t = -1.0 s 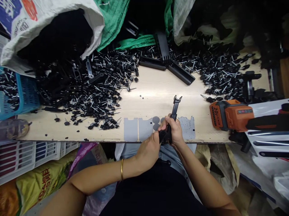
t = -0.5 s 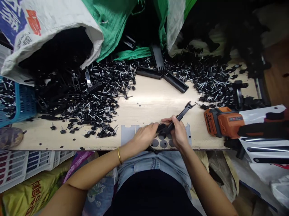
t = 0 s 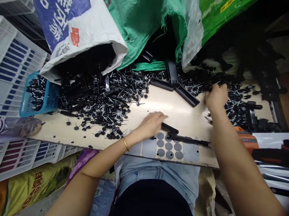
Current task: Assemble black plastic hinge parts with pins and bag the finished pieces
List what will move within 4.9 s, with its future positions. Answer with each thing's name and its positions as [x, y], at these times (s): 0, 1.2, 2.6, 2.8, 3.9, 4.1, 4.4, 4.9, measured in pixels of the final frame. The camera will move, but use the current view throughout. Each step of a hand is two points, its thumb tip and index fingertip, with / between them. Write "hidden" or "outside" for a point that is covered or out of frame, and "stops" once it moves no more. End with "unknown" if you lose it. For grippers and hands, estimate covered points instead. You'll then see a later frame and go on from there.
black forked hinge arm: [189, 140] [189, 140] [189, 140] [189, 140] [194, 135] [193, 132] [194, 131] [190, 135]
black channel-shaped hinge body: [169, 128] [167, 129] [164, 129] [164, 128] [170, 132] stops
short black ball-end link: hidden [154, 132] [153, 132] [154, 132] [158, 146] [156, 147] [156, 146] [158, 148]
metal pin with black knob: hidden hidden [199, 107] [199, 107] [199, 107] [199, 107] [199, 107] [200, 113]
left hand: [158, 122]/[167, 116] [152, 122]/[155, 122] [157, 138]/[147, 123] [157, 137]/[147, 123] [162, 130]/[166, 126] [162, 132]/[165, 130] [162, 131]/[166, 129] [170, 138]/[173, 129]
right hand: [207, 92]/[209, 87] [195, 121]/[195, 118] [159, 130]/[150, 123] [159, 131]/[151, 123] [171, 136]/[174, 126] [171, 138]/[173, 129] [174, 139]/[175, 130] [195, 114]/[196, 110]

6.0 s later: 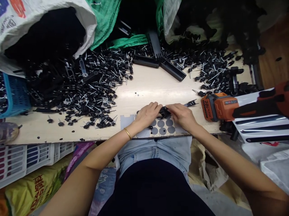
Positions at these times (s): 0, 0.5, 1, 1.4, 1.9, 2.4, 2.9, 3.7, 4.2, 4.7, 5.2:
black forked hinge arm: [182, 107] [186, 101] [184, 101] [182, 100] [181, 99] [164, 166] [157, 148] [154, 94] [149, 73] stops
black channel-shaped hinge body: [162, 112] [160, 122] [156, 129] [156, 128] [157, 114] [146, 166] [142, 149] [148, 96] [146, 78] stops
short black ball-end link: [149, 127] [161, 144] [161, 149] [160, 148] [137, 129] hidden hidden hidden hidden hidden hidden
black channel-shaped hinge body: [173, 70] [173, 70] [173, 70] [173, 70] [173, 70] [173, 70] [173, 70] [173, 69] [175, 111] [158, 106] [158, 112]
short black ball-end link: hidden hidden hidden hidden hidden hidden hidden hidden hidden [126, 98] [146, 112]
left hand: [160, 114]/[160, 107] [169, 129]/[167, 119] [163, 113]/[170, 124] [165, 115]/[170, 122] [156, 124]/[154, 103] [156, 189]/[157, 157] [149, 162]/[150, 129] [160, 96]/[167, 85] [126, 67]/[129, 62] [122, 99]/[124, 94] [148, 113]/[148, 107]
right hand: [170, 111]/[165, 109] [178, 99]/[172, 109] [180, 104]/[171, 108] [177, 102]/[169, 109] [181, 95]/[172, 102] [161, 185]/[172, 175] [151, 157]/[160, 155] [173, 72]/[177, 72] [184, 100]/[179, 103] [156, 103]/[162, 102] [157, 116]/[158, 107]

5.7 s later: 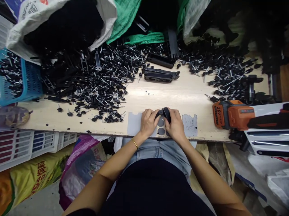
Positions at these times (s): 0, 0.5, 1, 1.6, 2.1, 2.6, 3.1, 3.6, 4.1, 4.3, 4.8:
black channel-shaped hinge body: [167, 115] [167, 115] [166, 114] [165, 115] [171, 121] [171, 119] [171, 118] [166, 112] [172, 119] [175, 118] [164, 116]
short black ball-end link: [158, 113] [160, 112] [161, 111] [160, 111] [160, 111] [160, 109] [158, 111] [160, 110] [162, 109] [164, 116] [168, 133]
black forked hinge arm: hidden hidden hidden hidden hidden hidden [196, 103] [194, 102] [205, 102] [198, 103] [172, 109]
left hand: [160, 114]/[159, 110] [159, 113]/[159, 108] [162, 111]/[163, 108] [163, 111]/[165, 107] [161, 111]/[166, 105] [161, 109]/[163, 98] [160, 115]/[158, 105] [161, 112]/[162, 105] [165, 118]/[172, 105] [173, 115]/[172, 117] [169, 122]/[167, 119]
right hand: [166, 118]/[165, 108] [166, 118]/[164, 108] [166, 119]/[164, 107] [167, 117]/[165, 106] [191, 75]/[188, 71] [226, 15]/[240, 24] [196, 86]/[211, 73] [167, 114]/[163, 105] [190, 111]/[192, 108] [195, 109]/[198, 111] [176, 118]/[181, 118]

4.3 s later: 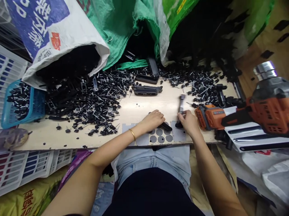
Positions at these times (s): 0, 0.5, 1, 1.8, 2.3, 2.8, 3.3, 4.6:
black channel-shaped hinge body: [163, 125] [153, 123] [154, 132] [153, 139] [153, 141] [156, 144] [157, 144] [153, 119]
short black ball-end link: [152, 123] [158, 139] [162, 150] [161, 160] [160, 163] [165, 166] [163, 166] [146, 126]
black forked hinge arm: [181, 109] [160, 116] [170, 109] [172, 112] [174, 115] [173, 118] [174, 118] [177, 122]
left hand: [160, 122]/[160, 123] [157, 129]/[156, 126] [157, 139]/[158, 133] [156, 143]/[157, 138] [155, 146]/[157, 142] [156, 149]/[159, 139] [154, 148]/[156, 138] [126, 93]/[129, 89]
right hand: [179, 114]/[182, 116] [164, 124]/[168, 124] [161, 115]/[164, 120] [161, 120]/[164, 126] [161, 126]/[162, 131] [161, 126]/[162, 132] [161, 126]/[163, 133] [179, 75]/[179, 72]

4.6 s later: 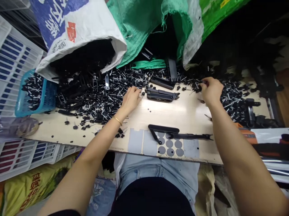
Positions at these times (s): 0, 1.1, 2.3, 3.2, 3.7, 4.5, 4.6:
black channel-shaped hinge body: [164, 129] [163, 129] [162, 127] [168, 143] [164, 159] [158, 160] [158, 160]
short black ball-end link: [155, 136] [154, 135] [152, 130] [169, 170] [172, 180] [164, 183] [164, 183]
black forked hinge arm: [190, 136] [191, 137] [188, 142] [201, 130] [191, 130] [184, 132] [182, 131]
metal pin with black knob: [142, 94] [146, 122] hidden hidden hidden hidden hidden
left hand: [139, 97]/[142, 92] [149, 124]/[147, 119] [157, 141]/[147, 123] [172, 157]/[171, 148] [175, 155]/[174, 154] [165, 146]/[170, 145] [163, 145]/[170, 145]
right hand: [202, 84]/[201, 81] [177, 132]/[176, 130] [160, 131]/[150, 122] [189, 128]/[181, 135] [181, 133]/[177, 143] [173, 138]/[170, 148] [171, 137]/[168, 146]

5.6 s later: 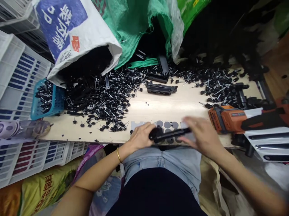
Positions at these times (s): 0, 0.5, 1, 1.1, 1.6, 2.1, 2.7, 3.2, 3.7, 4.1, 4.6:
black channel-shaped hinge body: [156, 134] [150, 147] [154, 109] [154, 106] [158, 93] [154, 95] stops
black forked hinge arm: [174, 133] [160, 147] [160, 106] [160, 103] [159, 88] [156, 91] stops
black channel-shaped hinge body: [164, 65] [164, 65] [164, 65] [163, 65] [184, 112] [172, 116] [167, 121] [167, 121] stops
short black ball-end link: [107, 82] [107, 82] [107, 82] [107, 82] [107, 82] [104, 80] [158, 119] [159, 120] [160, 120] [161, 118] [159, 120]
left hand: [152, 136]/[155, 129] [148, 150]/[155, 141] [164, 113]/[164, 98] [165, 108]/[167, 96] [167, 95]/[166, 81] [103, 84]/[101, 80] [157, 121]/[158, 115] [160, 121]/[159, 117] [158, 120]/[158, 116] [162, 119]/[164, 116] [159, 119]/[161, 115]
right hand: [183, 132]/[186, 126] [159, 162]/[169, 167] [163, 86]/[163, 82] [160, 73]/[166, 64] [193, 113]/[189, 111] [172, 118]/[173, 116] [165, 123]/[164, 116] stops

